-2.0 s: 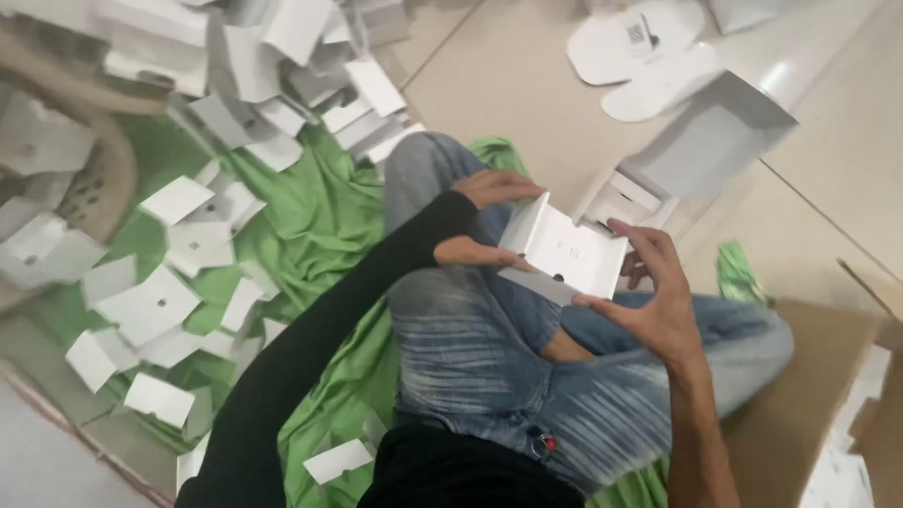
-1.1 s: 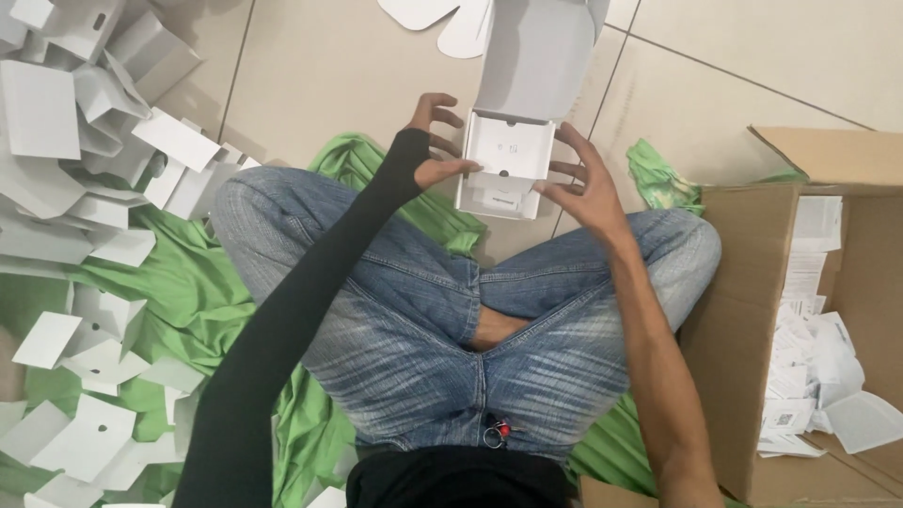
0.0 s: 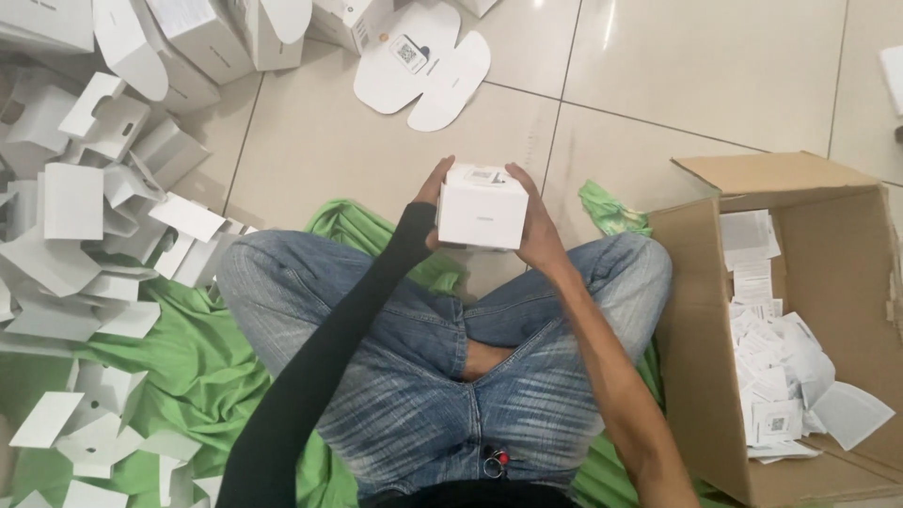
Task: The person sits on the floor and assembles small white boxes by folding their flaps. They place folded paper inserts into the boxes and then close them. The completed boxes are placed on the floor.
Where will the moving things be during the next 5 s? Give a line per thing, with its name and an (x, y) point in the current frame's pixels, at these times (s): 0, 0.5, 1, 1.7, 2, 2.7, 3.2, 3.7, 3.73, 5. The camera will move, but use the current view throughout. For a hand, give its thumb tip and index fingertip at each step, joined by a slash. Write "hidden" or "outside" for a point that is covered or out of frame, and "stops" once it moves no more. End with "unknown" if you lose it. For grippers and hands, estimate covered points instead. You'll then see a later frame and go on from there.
white product box with hinged lid: (483, 209) (479, 222) (482, 222) (498, 212) (531, 202) hidden hidden hidden hidden hidden
white product box with hinged lid: (271, 28) (271, 28) (271, 28) (271, 28) (271, 28) (271, 28) (271, 28) (247, 24) (248, 27) (501, 235)
white product box with barcode label: (202, 35) (202, 35) (202, 35) (202, 35) (202, 35) (202, 35) (202, 35) (181, 44) (188, 49) (264, 160)
left hand: (454, 213)/(439, 157) (466, 219)/(437, 173) (457, 270)/(440, 233) (478, 227)/(471, 182) (487, 245)/(501, 198) (520, 210)/(542, 141) (270, 100)/(232, 49) (219, 54)/outside (225, 66)/(162, 2) (461, 237)/(470, 213)
right hand: (494, 222)/(514, 167) (500, 215)/(524, 173) (502, 270)/(518, 239) (520, 246)/(536, 185) (544, 251)/(552, 224) (519, 230)/(530, 183) (380, 157)/(381, 127) (211, 50)/outside (221, 62)/outside (505, 283)/(508, 247)

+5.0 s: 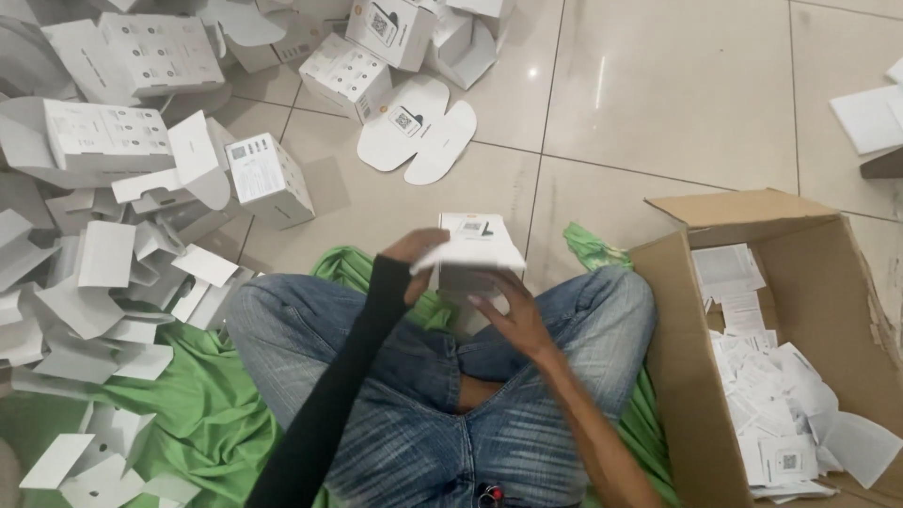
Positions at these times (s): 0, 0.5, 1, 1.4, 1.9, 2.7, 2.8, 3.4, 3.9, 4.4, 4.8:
white product box with hinged lid: (474, 257) (434, 260) stops
bunch of printed paper leaflets: hidden hidden hidden (716, 350) (761, 326) (756, 326) (760, 327) (730, 333) (756, 295) (746, 304) (737, 333)
paper leaflet with round logo: hidden hidden hidden hidden hidden (765, 322) (763, 323) (756, 351) (755, 367) hidden hidden
left hand: (437, 258)/(444, 237) (476, 220)/(467, 162) (726, 309)/(769, 292) (686, 355)/(702, 337) (766, 299)/(750, 305) (756, 286)/(744, 302) (763, 290)/(745, 305) (768, 307)/(738, 309) (757, 291)/(759, 270) (750, 281)/(750, 264) (755, 309)/(749, 302)
right hand: (479, 298)/(481, 268) (519, 352)/(516, 322) (732, 384)/(749, 361) (713, 368)/(718, 360) (792, 356)/(813, 340) (781, 362)/(783, 344) (778, 361)/(782, 343) (779, 354)/(793, 339) (680, 379)/(692, 349) (768, 360)/(766, 356) (776, 355)/(771, 366)

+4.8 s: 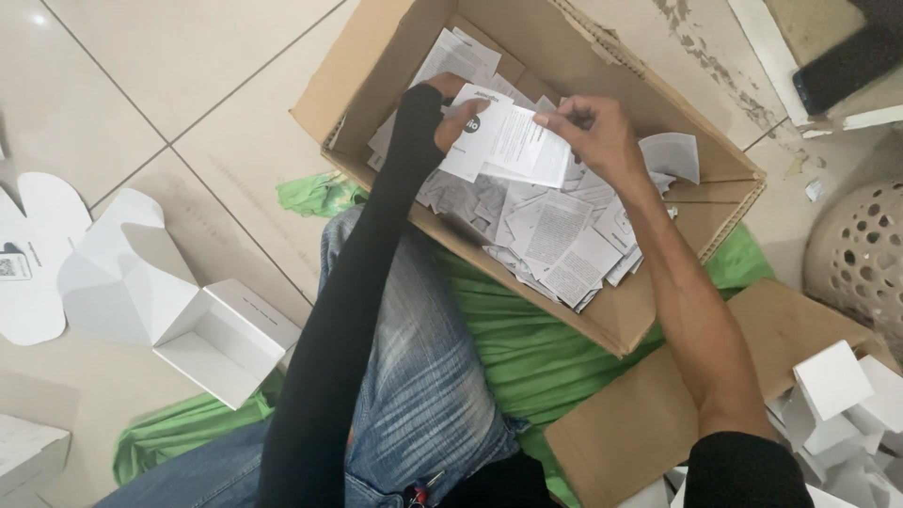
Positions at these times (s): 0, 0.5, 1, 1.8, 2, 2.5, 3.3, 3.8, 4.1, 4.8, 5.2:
bunch of printed paper leaflets: (497, 138) (509, 139) (448, 82) (319, 291) (270, 347) (172, 387) outside hidden hidden hidden hidden
white folded cardboard tray insert: hidden hidden hidden outside outside outside outside (177, 448) (257, 312) (275, 308) (259, 272)
left hand: (483, 108)/(478, 101) (508, 141)/(513, 136) (442, 58)/(416, 24) (306, 283)/(309, 257) (265, 340)/(262, 326) (214, 354)/(140, 366) outside outside/(69, 505) (167, 367)/(146, 348) (194, 361)/(179, 361) outside
right hand: (543, 122)/(551, 130) (547, 111)/(537, 106) (474, 184)/(462, 177) (340, 283)/(329, 265) (283, 317)/(261, 301) (176, 384)/(126, 377) outside outside (219, 324)/(195, 302) (204, 347)/(196, 346) outside

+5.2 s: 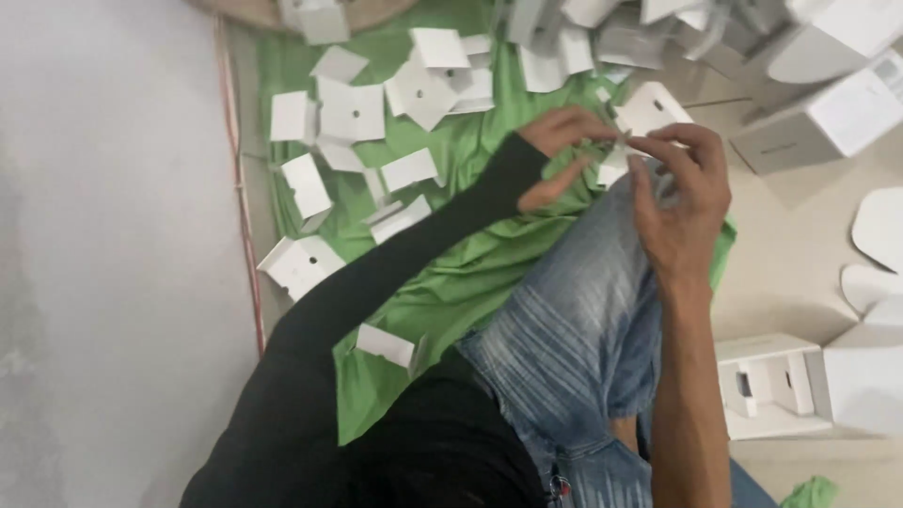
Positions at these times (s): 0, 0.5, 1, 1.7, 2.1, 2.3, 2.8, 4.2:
white product box with hinged lid: (783, 385) (783, 385) (783, 385) (783, 385) (783, 385) (783, 385) (783, 406) (789, 422)
white notched cardboard cover insert: (409, 169) (380, 188) (547, 234) (808, 493) (814, 423) (809, 417) (802, 410) hidden
left hand: (586, 161)/(610, 135) (369, 222)/(357, 197) (546, 233)/(559, 211) (776, 428)/(875, 406) (777, 399)/(854, 384) (769, 394)/(863, 384) (892, 393)/outside (803, 411)/(836, 367)
right hand: (634, 162)/(637, 148) (401, 188)/(390, 188) (599, 290)/(622, 207) outside (791, 475)/(870, 469) (781, 461)/(864, 459) (899, 455)/outside (860, 468)/outside

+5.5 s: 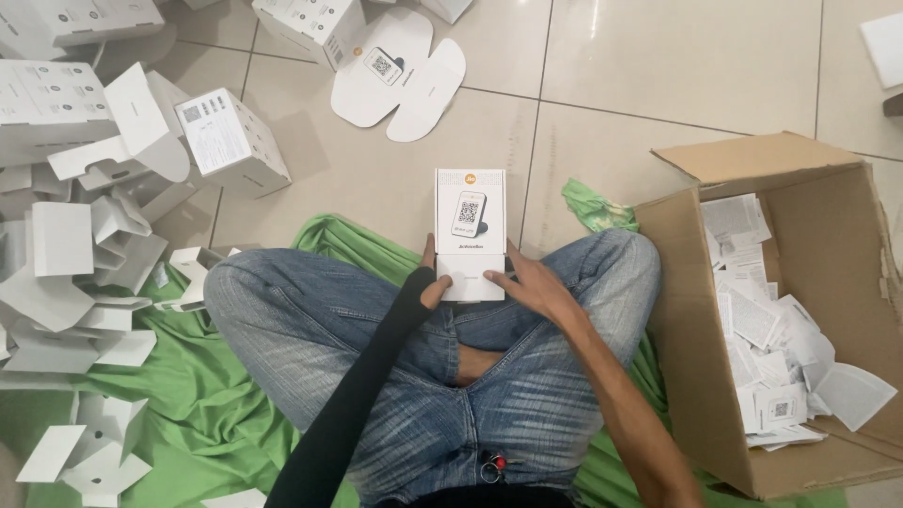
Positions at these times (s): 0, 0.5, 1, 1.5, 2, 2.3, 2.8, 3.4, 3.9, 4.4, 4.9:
white product box with hinged lid: (470, 229) (501, 198) (498, 157) (499, 158) (497, 160) (498, 159) (498, 159) (497, 177) (498, 185) outside outside
left hand: (447, 279)/(426, 234) (466, 183)/(441, 176) (464, 139)/(460, 136) (460, 148)/(459, 142) (460, 154)/(465, 109) (459, 153)/(465, 111) (457, 153)/(465, 113) (468, 185)/(451, 163) (449, 223)/(461, 175) (504, 187)/(520, 123) (197, 155)/(150, 115)
right hand: (487, 276)/(503, 240) (536, 189)/(543, 175) (526, 150)/(533, 143) (523, 153)/(537, 141) (522, 150)/(532, 139) (522, 149)/(532, 138) (524, 149)/(532, 142) (521, 189)/(536, 162) (518, 250)/(534, 248) (495, 210)/(501, 170) (310, 174)/(309, 133)

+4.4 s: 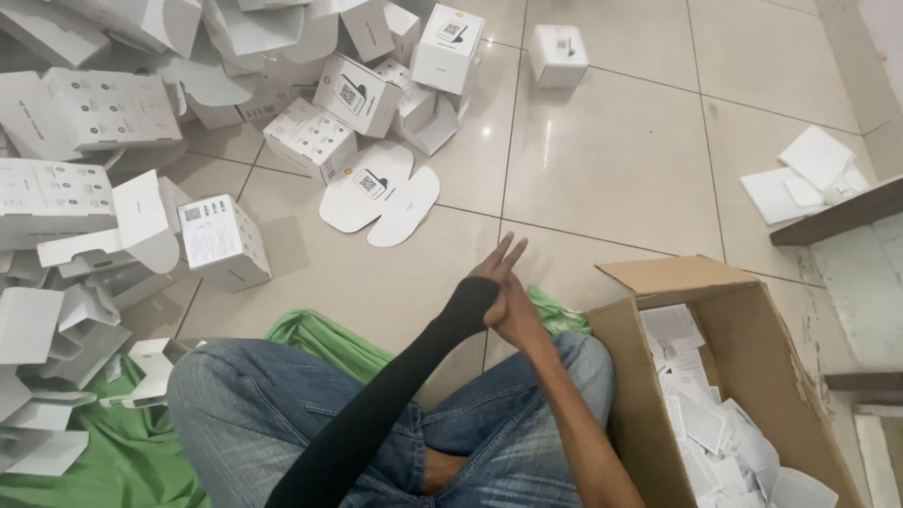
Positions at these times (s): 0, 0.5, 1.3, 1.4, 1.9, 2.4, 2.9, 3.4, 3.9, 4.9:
white product box with barcode label: (224, 241) (224, 241) (439, 299) (451, 311) (453, 317) (450, 321) (487, 328) stops
bunch of printed paper leaflets: hidden hidden hidden hidden hidden hidden hidden (693, 350) (653, 346) (674, 343)
left hand: (501, 288)/(517, 234) (221, 242)/(186, 205) (410, 303)/(388, 266) (419, 299)/(391, 271) (410, 295)/(435, 291) (413, 303)/(409, 288) (423, 339)/(407, 299) (652, 341)/(681, 323) (608, 366)/(625, 349) (643, 346)/(638, 339)
right hand: (489, 306)/(496, 270) (324, 266)/(327, 229) (472, 295)/(491, 255) (483, 322)/(493, 291) (457, 360)/(468, 311) (490, 312)/(485, 295) (545, 363)/(537, 329) (732, 408)/(731, 390) (670, 355)/(700, 327) (680, 363)/(700, 359)

